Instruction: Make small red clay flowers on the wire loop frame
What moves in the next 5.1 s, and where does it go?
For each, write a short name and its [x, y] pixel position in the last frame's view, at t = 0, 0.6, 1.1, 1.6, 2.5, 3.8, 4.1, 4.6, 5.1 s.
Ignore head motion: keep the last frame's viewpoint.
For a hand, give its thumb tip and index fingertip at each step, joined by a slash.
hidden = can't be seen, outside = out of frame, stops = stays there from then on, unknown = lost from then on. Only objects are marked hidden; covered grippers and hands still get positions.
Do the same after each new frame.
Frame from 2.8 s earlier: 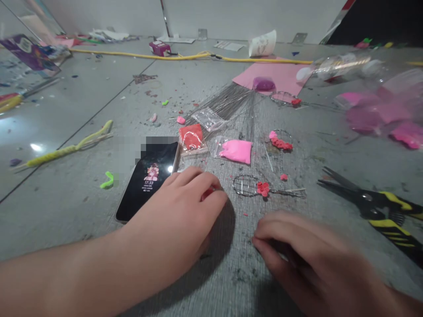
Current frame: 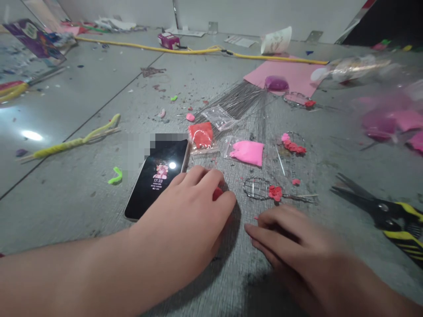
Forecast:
red clay lump: [217, 194] [217, 194] [205, 204] stops
small red clay piece: hidden hidden hidden hidden hidden [321, 276] [311, 275] [320, 275] [299, 247]
left hand: [218, 220]/[226, 206] [218, 222]/[224, 208] [276, 243]/[273, 255] [345, 290]/[286, 283] [295, 302]/[278, 284] [315, 281]/[284, 270] [319, 297]/[309, 273] [288, 260]/[289, 251] [249, 227]/[258, 228]
right hand: [271, 245]/[247, 238] [268, 245]/[250, 243] [300, 260]/[290, 264] [286, 273]/[276, 279] [288, 268]/[293, 287] [304, 269]/[299, 267] [301, 273]/[293, 271] [302, 262]/[314, 267] [287, 233]/[305, 253]

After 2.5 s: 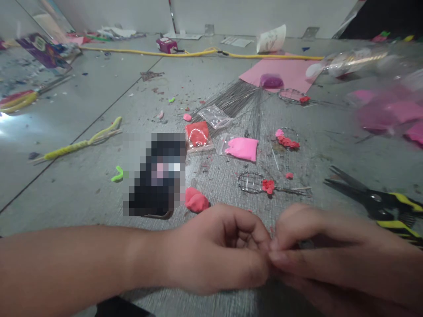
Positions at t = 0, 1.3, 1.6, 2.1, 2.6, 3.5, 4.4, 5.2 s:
small red clay piece: hidden [301, 256] [292, 255] [302, 256] [287, 234] [297, 240] [300, 254] [293, 241]
left hand: [278, 281]/[264, 266] [293, 260]/[267, 252] [297, 274]/[290, 253] [272, 243]/[274, 236] [242, 219]/[252, 220] [263, 220]/[264, 226] [308, 250]/[302, 259] [296, 245]/[306, 238]
right hand: [271, 251]/[276, 267] [284, 249]/[284, 251] [280, 252]/[279, 255] [285, 245]/[298, 251] [275, 221]/[293, 240] [283, 228]/[298, 238] [282, 233]/[296, 245] [283, 229]/[296, 240]

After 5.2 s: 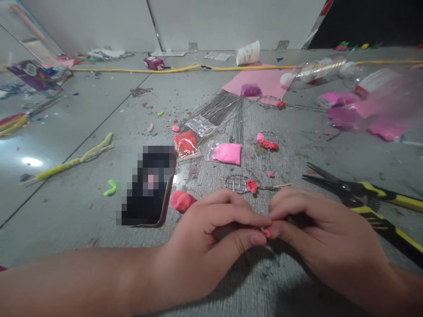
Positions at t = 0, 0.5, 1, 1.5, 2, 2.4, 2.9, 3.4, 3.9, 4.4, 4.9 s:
small red clay piece: [266, 232] [263, 232] [262, 231] [259, 232] [259, 232] [262, 231] [262, 233] [260, 227] [254, 230] [244, 230] [235, 231]
left hand: [268, 235]/[276, 228] [264, 235]/[271, 233] [263, 233]/[265, 230] [265, 238]/[268, 231] [263, 238]/[262, 236] [257, 233]/[264, 235] [265, 237]/[258, 239] [266, 234]/[260, 234] [250, 233]/[253, 237] [225, 227]/[234, 224] unknown
right hand: [257, 223]/[272, 232] [256, 218]/[271, 232] [254, 216]/[269, 231] [253, 217]/[269, 234] [253, 218]/[268, 233] [253, 218]/[269, 233] [255, 219]/[270, 235] [264, 220]/[279, 242] [271, 219]/[276, 238] [279, 212]/[268, 222] [278, 217]/[282, 240]

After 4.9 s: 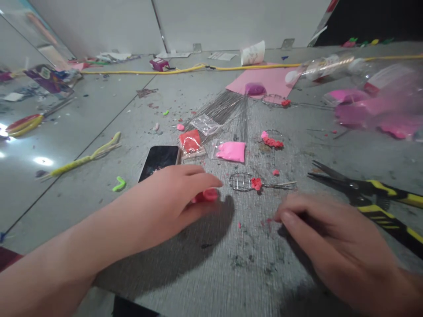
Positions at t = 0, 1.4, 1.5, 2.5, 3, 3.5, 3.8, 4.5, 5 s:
right hand: [283, 212]/[287, 235] [275, 221]/[272, 233] [276, 224]/[277, 240] [277, 234]/[261, 240] [280, 218]/[269, 216] [281, 215]/[276, 207] [299, 198]/[291, 186] [277, 270]/[255, 269] [272, 243]/[266, 241]

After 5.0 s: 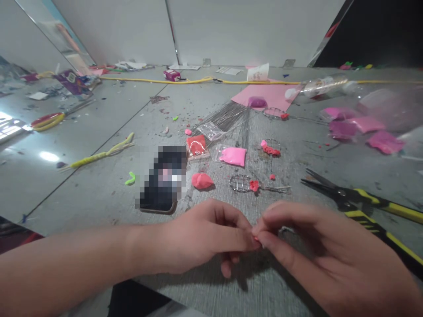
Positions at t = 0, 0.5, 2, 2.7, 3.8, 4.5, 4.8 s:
small red clay piece: hidden hidden hidden hidden [252, 197] [264, 211] [263, 206]
small red clay piece: [256, 238] [253, 230] [288, 204] [281, 204] [285, 203] [273, 212] [275, 207]
left hand: [268, 244]/[255, 250] [263, 240]/[253, 249] [227, 216]/[234, 211] [230, 220]/[234, 222] [253, 195]/[249, 201] [273, 219]/[265, 211] [272, 213]/[262, 210]
right hand: [263, 229]/[258, 227] [260, 234]/[259, 238] [281, 201]/[273, 222] [277, 199]/[272, 224] [276, 198]/[265, 224] [268, 202]/[261, 234] [269, 201]/[261, 234]

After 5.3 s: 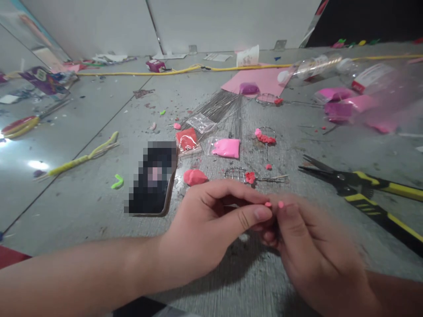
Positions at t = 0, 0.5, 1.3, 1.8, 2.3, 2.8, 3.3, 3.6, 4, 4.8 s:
small red clay piece: [268, 204] [273, 210] [278, 215] [279, 217] [281, 220] [285, 236] [282, 231] [279, 232] [262, 208] hidden
left hand: [283, 213]/[274, 209] [293, 229]/[272, 215] [290, 236]/[295, 220] [290, 231]/[301, 223] [288, 231]/[302, 226] [298, 246]/[307, 245] [292, 243]/[305, 241] [292, 241]/[290, 246] [269, 213]/[267, 216] [211, 215]/[234, 218]
right hand: [276, 201]/[259, 233] [273, 202]/[265, 240] [272, 207]/[279, 247] [272, 210]/[280, 250] [273, 218]/[274, 253] [283, 232]/[283, 258] [275, 228]/[271, 251] [272, 232]/[266, 256] [268, 215]/[259, 219] [250, 212]/[249, 215]

